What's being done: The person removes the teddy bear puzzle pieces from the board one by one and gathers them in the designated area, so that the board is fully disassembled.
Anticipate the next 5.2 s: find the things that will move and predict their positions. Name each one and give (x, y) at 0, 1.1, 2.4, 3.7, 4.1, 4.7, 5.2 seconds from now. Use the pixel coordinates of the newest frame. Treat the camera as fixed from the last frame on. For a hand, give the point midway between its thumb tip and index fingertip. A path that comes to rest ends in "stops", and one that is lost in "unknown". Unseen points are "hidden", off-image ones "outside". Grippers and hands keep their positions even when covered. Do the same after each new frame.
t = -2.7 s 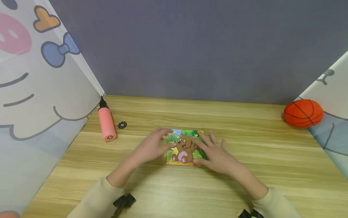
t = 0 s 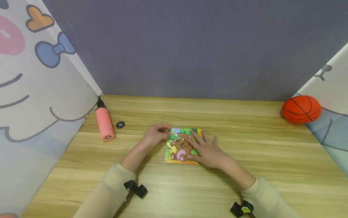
blue sky and green corner puzzle piece: (173, 133) (172, 132) (158, 134) (142, 134) (139, 134) stops
left hand: (171, 134) (168, 131) (151, 133) (135, 132) (131, 131) (130, 131) (134, 130)

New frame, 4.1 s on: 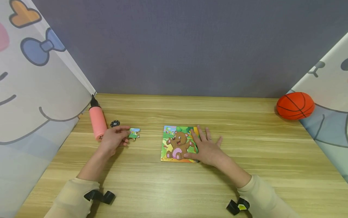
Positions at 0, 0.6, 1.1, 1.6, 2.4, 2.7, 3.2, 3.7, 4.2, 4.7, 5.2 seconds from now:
left hand: (126, 131) (125, 130) (130, 130) (145, 133) (161, 132) (166, 132) (174, 131) (176, 134) stops

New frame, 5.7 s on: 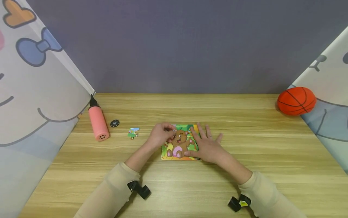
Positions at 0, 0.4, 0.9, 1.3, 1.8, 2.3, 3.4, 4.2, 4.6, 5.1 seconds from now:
puzzle piece with bear's head top and foliage: (181, 130) (180, 130) (179, 129) (174, 129) (170, 129) (164, 129) (150, 128) (147, 130) stops
left hand: (175, 134) (175, 132) (174, 129) (169, 128) (164, 127) (158, 126) (144, 126) (140, 128) (140, 126) (144, 127)

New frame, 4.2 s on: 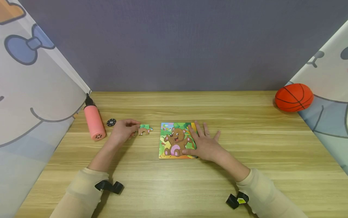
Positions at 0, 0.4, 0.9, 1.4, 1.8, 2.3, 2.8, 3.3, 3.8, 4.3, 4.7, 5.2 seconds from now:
left hand: (137, 127) (137, 125) (141, 126) (160, 129) (171, 132) (182, 133) (186, 131) stops

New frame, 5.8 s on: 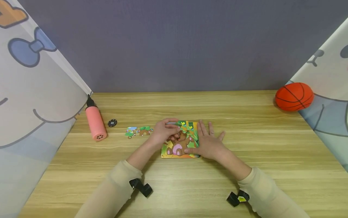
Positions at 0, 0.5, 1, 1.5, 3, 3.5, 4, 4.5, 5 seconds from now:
green corner puzzle piece with yellow butterfly: (183, 126) (175, 125) (168, 125) (162, 126) (156, 131) (156, 128) stops
left hand: (179, 126) (171, 125) (163, 125) (156, 126) (151, 132) (157, 133) (167, 138) (167, 141) (167, 142)

